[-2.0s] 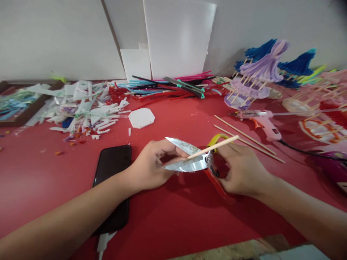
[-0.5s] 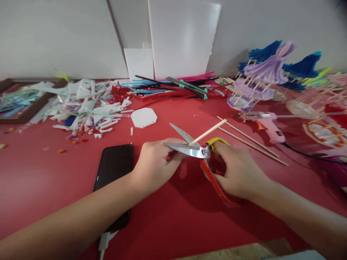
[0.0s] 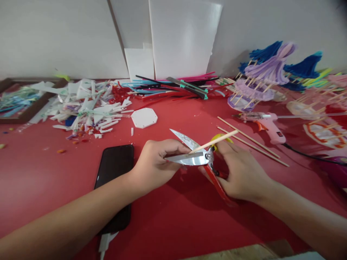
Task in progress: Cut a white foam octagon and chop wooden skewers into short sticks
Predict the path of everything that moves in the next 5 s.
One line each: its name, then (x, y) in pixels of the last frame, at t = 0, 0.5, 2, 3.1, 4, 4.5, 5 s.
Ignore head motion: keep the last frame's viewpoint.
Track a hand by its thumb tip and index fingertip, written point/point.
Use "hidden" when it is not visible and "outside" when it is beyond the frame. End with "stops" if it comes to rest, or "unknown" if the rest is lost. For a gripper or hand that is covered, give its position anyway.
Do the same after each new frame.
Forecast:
scissors with red and yellow handles: (208, 157) (209, 157) (212, 151) (209, 133) stops
short wooden stick: (213, 142) (215, 144) (194, 118) (195, 154) (199, 161) (201, 166) (201, 168)
left hand: (183, 159)/(192, 161) (184, 160)/(194, 163) (186, 137)/(185, 144) (185, 157)/(186, 158) (188, 164)/(190, 171) (189, 168)/(191, 178) (188, 170)/(192, 181)
right hand: (206, 166)/(211, 155) (205, 165)/(211, 154) (203, 162)/(212, 144) (204, 156)/(199, 157) (207, 164)/(201, 166) (210, 168)/(200, 169) (212, 169)/(200, 172)

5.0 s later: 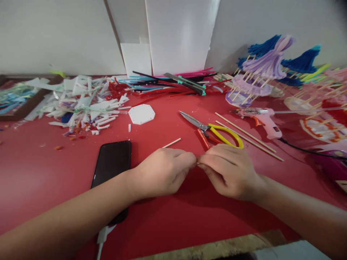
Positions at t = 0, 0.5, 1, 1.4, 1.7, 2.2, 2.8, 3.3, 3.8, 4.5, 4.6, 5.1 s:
short wooden stick: (197, 162) (198, 166) (193, 155) (202, 142) (194, 143) (200, 151) (196, 153) (195, 156) (198, 159) (197, 158) (200, 157) (193, 153)
short wooden stick: hidden hidden hidden (187, 140) (181, 135) (189, 147) hidden hidden hidden hidden hidden (186, 150)
left hand: (185, 164)/(188, 175) (188, 167)/(190, 177) (181, 158)/(182, 164) (188, 137)/(188, 151) (183, 138)/(188, 140) (186, 149)/(195, 149) (183, 158)/(190, 153) (188, 157)/(190, 152) (185, 161)/(193, 151) (188, 161)/(193, 152) (190, 161)/(193, 151) (183, 157)/(186, 153)
right hand: (208, 163)/(196, 166) (208, 165)/(198, 169) (203, 158)/(195, 162) (209, 146)/(197, 138) (203, 146)/(198, 150) (196, 154)/(199, 150) (194, 153)/(194, 152) (196, 156)/(189, 157) (191, 161)/(191, 157) (194, 164)/(194, 150) (203, 156)/(204, 144) (193, 154)/(191, 155)

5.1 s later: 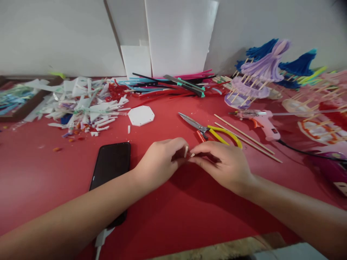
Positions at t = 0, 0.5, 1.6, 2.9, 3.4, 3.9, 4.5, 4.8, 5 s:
scissors with red and yellow handles: (203, 129) (203, 129) (203, 129) (228, 164) (228, 164) (228, 165) (227, 160) (246, 107) (225, 120)
short wooden stick: (192, 155) (189, 160) (191, 156) (191, 156) (192, 157) (194, 157) (195, 151) (216, 92) (198, 105)
short wooden stick: (186, 152) hidden (187, 149) hidden hidden hidden hidden (174, 132) (168, 136)
left hand: (182, 159)/(186, 155) (182, 161)/(186, 151) (186, 161)/(190, 150) (184, 161)/(185, 153) (185, 161)/(185, 154) (187, 161)/(184, 153) (190, 158)/(186, 149) (167, 140)/(171, 133) (160, 141)/(167, 135)
right hand: (192, 156)/(191, 157) (190, 160)/(187, 160) (196, 156)/(192, 152) (229, 176)/(240, 167) unknown

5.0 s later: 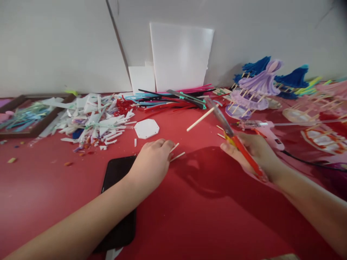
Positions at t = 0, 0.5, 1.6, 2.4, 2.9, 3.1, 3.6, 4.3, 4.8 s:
scissors with red and yellow handles: (229, 134) (213, 153) (212, 166) (211, 164) (213, 166) (213, 166) (213, 169) (211, 167) (214, 168)
short wooden stick: (202, 118) (186, 143) (196, 162) (194, 159) (198, 164) (198, 164) (199, 167) (197, 163) (200, 167)
left hand: (167, 153)/(173, 147) (188, 152)/(189, 151) (186, 168)/(194, 172) (184, 165)/(190, 170) (193, 167)/(197, 171) (194, 167)/(198, 171) (192, 169)/(197, 173) (187, 169)/(196, 172) (198, 171)/(198, 176)
right hand: (219, 146)/(241, 154) (210, 162)/(223, 163) (218, 174)/(216, 169) (212, 171)/(216, 165) (208, 176)/(218, 165) (206, 178)/(217, 166) (214, 177)/(216, 169) (211, 176)/(214, 168) (215, 177)/(218, 168)

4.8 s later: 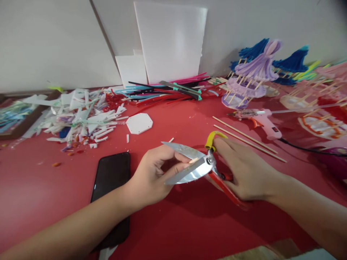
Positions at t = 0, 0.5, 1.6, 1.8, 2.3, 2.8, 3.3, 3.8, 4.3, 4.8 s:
scissors with red and yellow handles: (209, 161) (210, 163) (220, 140) (217, 142) (208, 138) (201, 138) stops
short wooden stick: (192, 161) (194, 163) (191, 160) (191, 159) (162, 129) (164, 139) (161, 145) stops
long wooden skewer: (250, 143) (250, 143) (250, 143) (250, 143) (250, 143) (244, 138) (249, 122) (265, 115) (233, 125) (218, 129)
left hand: (191, 165)/(192, 170) (193, 165)/(192, 170) (194, 161)/(193, 167) (193, 160)/(193, 165) (159, 135)/(166, 130) (162, 140)/(165, 139) (160, 136)/(159, 143) (168, 154)/(174, 155) (166, 150)/(168, 154) (189, 159)/(196, 160)
right hand: (210, 170)/(213, 160) (211, 169)/(215, 162) (222, 152)/(223, 152) (217, 152)/(224, 156) (208, 153)/(216, 153) (240, 134)/(236, 133) (251, 117)/(241, 110) (218, 135)/(210, 136) (205, 144)/(200, 141) (202, 153)/(197, 151)

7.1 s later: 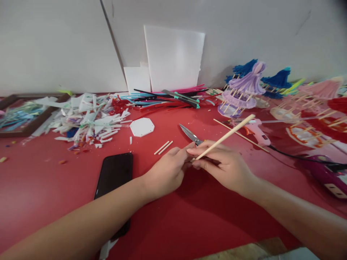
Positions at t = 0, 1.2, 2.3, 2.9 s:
long wooden skewer: (219, 142) (208, 141) (207, 145) (205, 144)
left hand: (181, 166)/(196, 159) (193, 166)/(188, 138) (190, 166)/(188, 155) (191, 167)/(188, 167)
right hand: (196, 159)/(187, 154) (195, 158)/(191, 158) (192, 163)/(189, 164) (221, 158)/(213, 148)

